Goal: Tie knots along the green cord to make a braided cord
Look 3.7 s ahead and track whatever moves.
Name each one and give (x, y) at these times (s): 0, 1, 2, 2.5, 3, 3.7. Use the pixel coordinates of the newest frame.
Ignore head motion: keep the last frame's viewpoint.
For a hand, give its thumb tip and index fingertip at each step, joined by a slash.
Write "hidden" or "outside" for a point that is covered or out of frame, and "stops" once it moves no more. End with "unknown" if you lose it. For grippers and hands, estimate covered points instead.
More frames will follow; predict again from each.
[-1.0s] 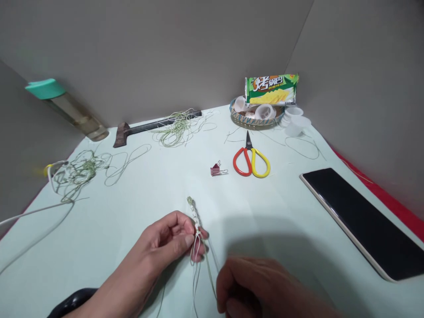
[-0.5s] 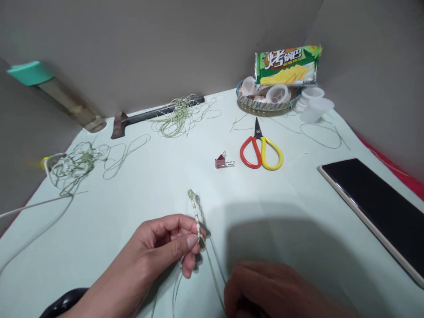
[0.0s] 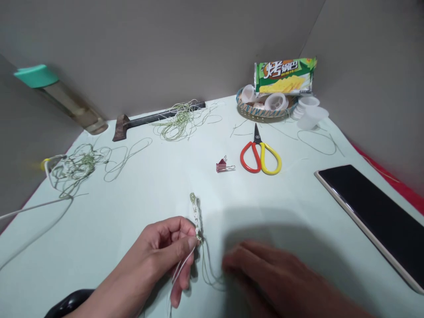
left hand: (207, 231)/(194, 255) (204, 228)/(194, 251) (200, 233)/(190, 256) (202, 237)/(186, 261) (201, 240)/(186, 262) (204, 245)/(184, 258)
right hand: (250, 269)/(225, 268) (218, 220)/(202, 220) (197, 256)/(190, 280) (203, 264)/(196, 273) (201, 262)/(194, 275) (209, 260)/(201, 274)

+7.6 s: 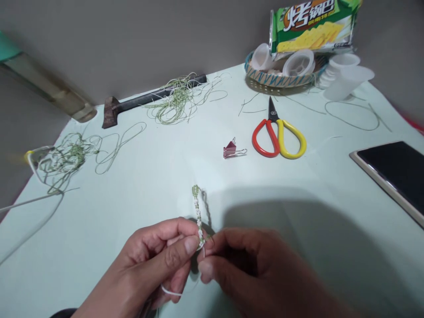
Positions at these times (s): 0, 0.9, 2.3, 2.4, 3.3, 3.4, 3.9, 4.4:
left hand: (202, 226)/(200, 258) (209, 235)/(206, 253) (208, 242)/(205, 261) (207, 243)/(203, 261) (209, 249)/(201, 259) (209, 244)/(198, 258) (201, 233)/(199, 254) (206, 239)/(205, 252)
right hand: (206, 272)/(207, 280) (224, 243)/(217, 265) (214, 251)/(214, 257) (211, 254)/(215, 253) (215, 269)/(216, 266) (214, 268)/(218, 270) (222, 261)/(219, 273) (232, 257)/(222, 282)

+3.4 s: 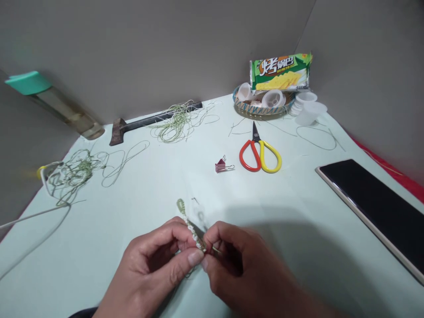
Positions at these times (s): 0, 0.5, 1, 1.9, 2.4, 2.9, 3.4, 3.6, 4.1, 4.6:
green and white braided cord: (191, 229) (192, 226) (202, 228) (190, 222) (189, 218) (190, 217) (192, 224) (193, 225) (198, 226) (194, 222)
left hand: (203, 241)/(194, 256) (196, 232)/(195, 251) (200, 237)/(200, 248) (201, 225)/(191, 244) (195, 220)/(181, 245) (192, 224)/(177, 252) (195, 230)/(184, 251) (194, 234)/(185, 254) (202, 238)/(187, 255) (204, 240)/(191, 245)
right hand: (207, 267)/(210, 265) (214, 260)/(211, 267) (221, 254)/(213, 274) (229, 249)/(240, 282) (221, 230)/(243, 256) (214, 211)/(192, 196) (225, 217)/(199, 206) (229, 218)/(202, 210) (209, 202)/(198, 198) (198, 200)/(191, 198)

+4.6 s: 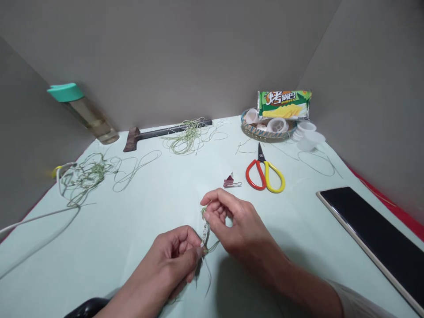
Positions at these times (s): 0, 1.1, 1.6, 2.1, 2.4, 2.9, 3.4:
green and white braided cord: (205, 234) (203, 237) (204, 240) (205, 240) (204, 243) (205, 248) (204, 243)
left hand: (215, 254)/(200, 258) (209, 250)/(192, 269) (212, 250)/(200, 268) (214, 250)/(200, 270) (213, 256)/(197, 274) (218, 266)/(191, 282) (219, 267)/(192, 275)
right hand: (210, 213)/(204, 210) (218, 262)/(213, 274) (234, 260)/(224, 275) (234, 282)/(218, 296) (238, 316)/outside outside (237, 253)/(224, 265)

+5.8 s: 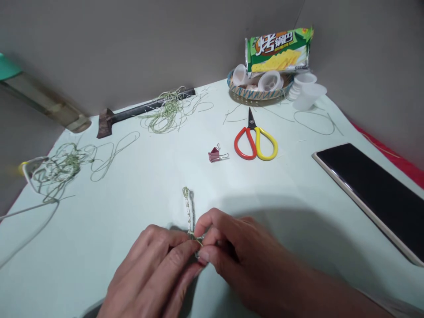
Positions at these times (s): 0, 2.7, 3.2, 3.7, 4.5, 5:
green and white braided cord: (189, 219) (188, 228) (202, 221) (201, 221) (194, 217) (193, 218)
right hand: (210, 248)/(198, 244) (242, 254)/(235, 281) (260, 271)/(239, 276) (244, 271)/(231, 293) unknown

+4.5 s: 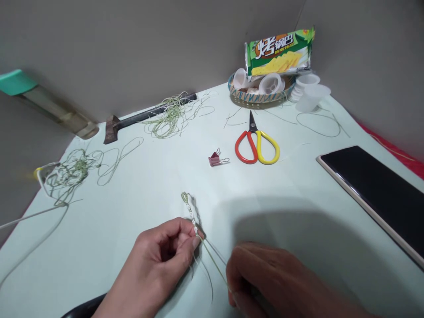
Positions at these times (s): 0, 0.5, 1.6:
left hand: (208, 232)/(196, 250) (202, 232)/(193, 251) (187, 270)/(189, 253)

